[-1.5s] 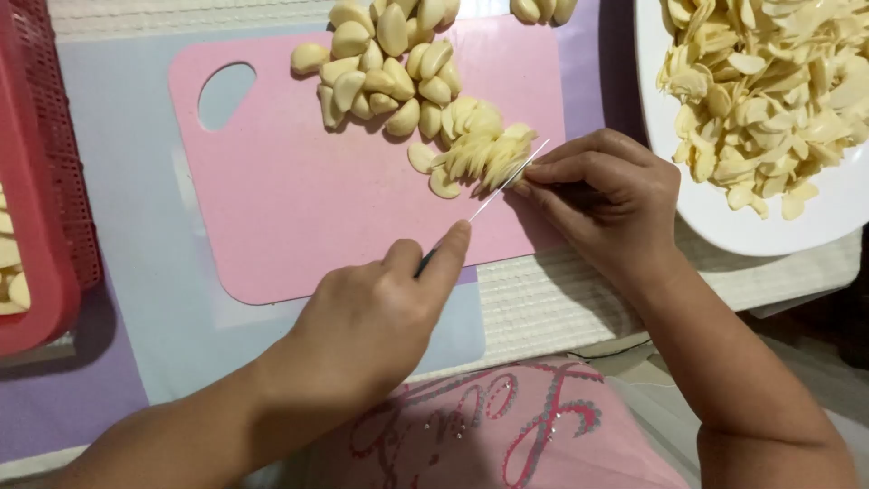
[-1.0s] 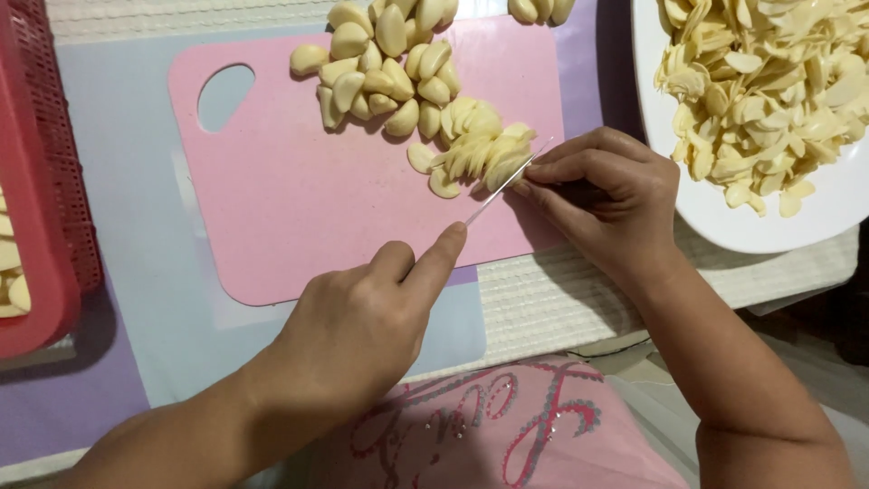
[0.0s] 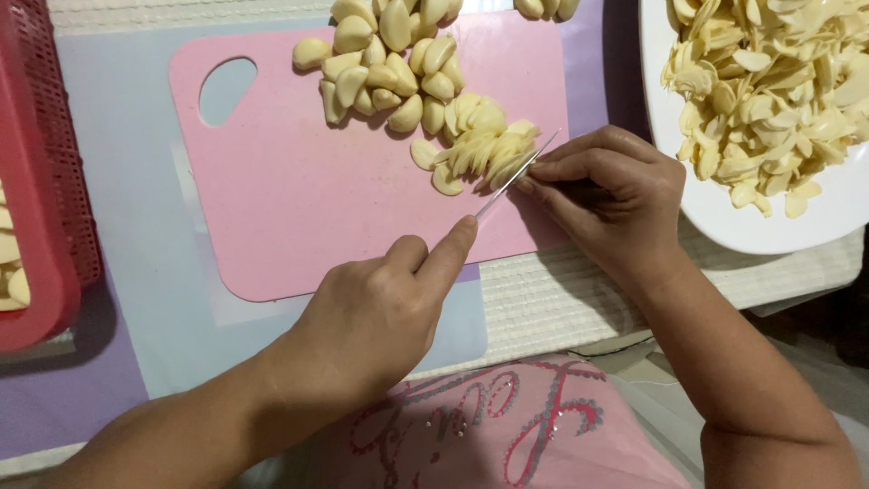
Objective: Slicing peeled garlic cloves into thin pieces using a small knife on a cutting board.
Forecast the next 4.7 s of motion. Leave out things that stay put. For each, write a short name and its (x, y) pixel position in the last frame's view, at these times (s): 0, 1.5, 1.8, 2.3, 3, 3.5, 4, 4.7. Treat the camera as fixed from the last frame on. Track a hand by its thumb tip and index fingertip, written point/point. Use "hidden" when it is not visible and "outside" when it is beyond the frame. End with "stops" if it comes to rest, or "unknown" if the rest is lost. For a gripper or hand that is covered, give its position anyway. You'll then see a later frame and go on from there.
small knife with dark green handle: (486, 206) (487, 206) (484, 210) (480, 215) (489, 207) (496, 199) (506, 189) (481, 208)
left hand: (404, 282)/(464, 222) (396, 285)/(463, 220) (391, 298)/(459, 226) (388, 300)/(458, 228) (411, 287)/(467, 222) (414, 278)/(474, 213) (420, 264)/(484, 203) (395, 278)/(460, 218)

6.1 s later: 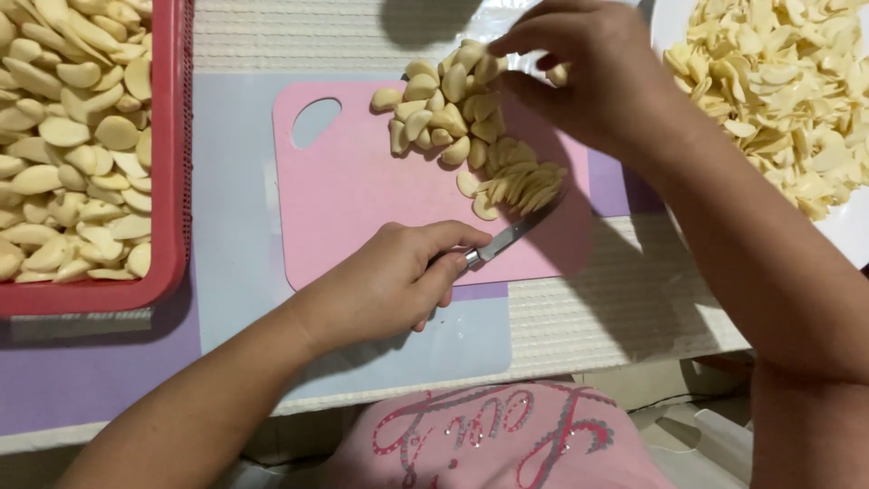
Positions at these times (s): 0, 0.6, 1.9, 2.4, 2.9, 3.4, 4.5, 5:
small knife with dark green handle: (486, 250) (484, 246) (503, 233) (513, 241) (514, 234) (516, 241) (523, 242) (527, 238)
peeled garlic clove: (490, 68) (507, 90) (558, 216) stops
left hand: (457, 257)/(490, 253) (453, 256)/(488, 250) (468, 260)/(499, 229) (462, 291)/(497, 248) (458, 288)/(497, 245) (444, 299)/(497, 252) (443, 303)/(501, 255) (460, 297)/(508, 251)
right hand: (505, 69)/(491, 49) (528, 100)/(500, 62) (551, 232)/(563, 214) stops

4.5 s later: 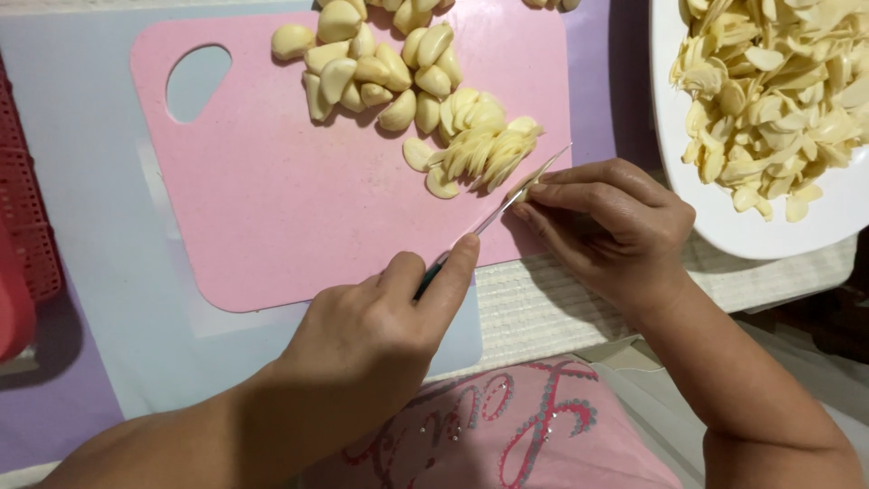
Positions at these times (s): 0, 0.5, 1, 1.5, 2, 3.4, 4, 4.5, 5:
left hand: (398, 302)/(463, 241) (418, 293)/(471, 236) (396, 308)/(467, 239) (401, 304)/(465, 243) (391, 310)/(464, 243) (398, 305)/(468, 242) (405, 300)/(470, 238) (413, 293)/(471, 237) (421, 290)/(471, 228)

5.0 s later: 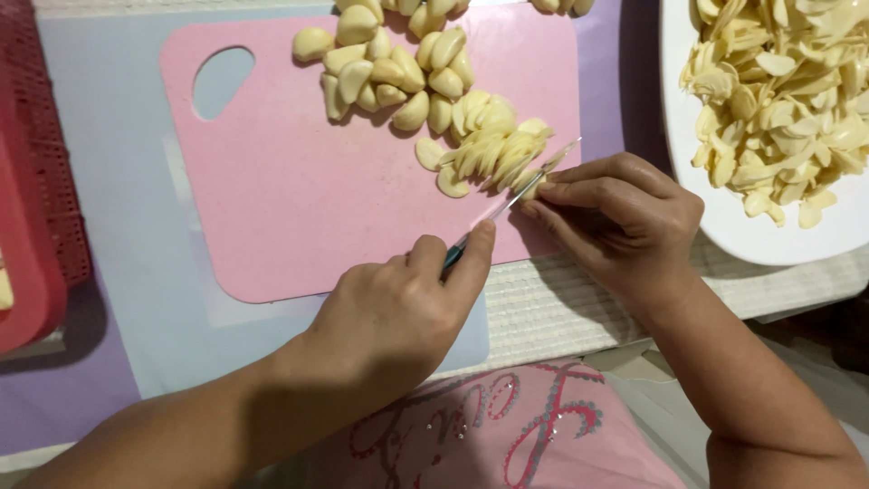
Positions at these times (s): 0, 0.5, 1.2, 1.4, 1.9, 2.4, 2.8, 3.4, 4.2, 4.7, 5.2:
small knife with dark green handle: (504, 209) (497, 212) (499, 223) (498, 225) (500, 223) (502, 220) (503, 218) (496, 224) (488, 219) (496, 213) (501, 221)
left hand: (429, 288)/(480, 228) (405, 294)/(472, 224) (393, 310)/(472, 240) (398, 312)/(473, 242) (416, 306)/(475, 242) (419, 297)/(476, 240) (425, 299)/(478, 236) (414, 305)/(473, 241) (393, 302)/(464, 233) (420, 285)/(474, 231) (400, 305)/(475, 240)

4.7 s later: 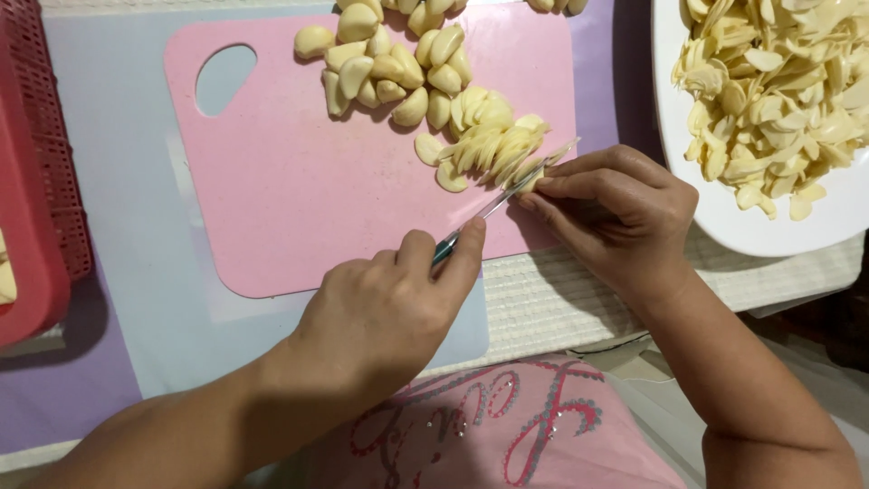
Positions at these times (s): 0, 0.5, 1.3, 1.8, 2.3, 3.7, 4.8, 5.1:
left hand: (420, 277)/(473, 223) (400, 297)/(474, 231) (408, 299)/(475, 231) (420, 297)/(475, 234) (421, 295)/(477, 229) (400, 306)/(472, 237) (414, 292)/(474, 232) (426, 289)/(477, 230)

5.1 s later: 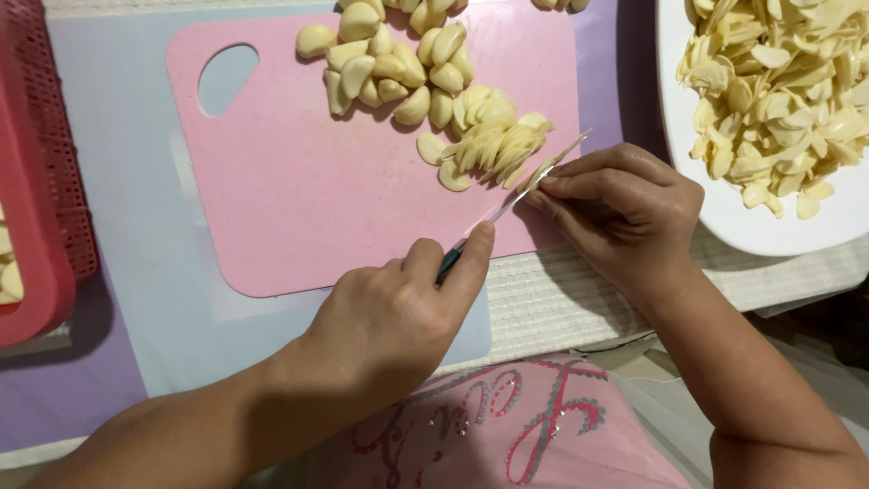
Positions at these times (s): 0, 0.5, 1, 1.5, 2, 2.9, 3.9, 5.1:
left hand: (428, 289)/(480, 230) (421, 295)/(476, 233) (415, 298)/(475, 231) (412, 280)/(472, 220) (410, 301)/(479, 231) (423, 297)/(480, 231) (435, 274)/(489, 224) (396, 308)/(474, 238)

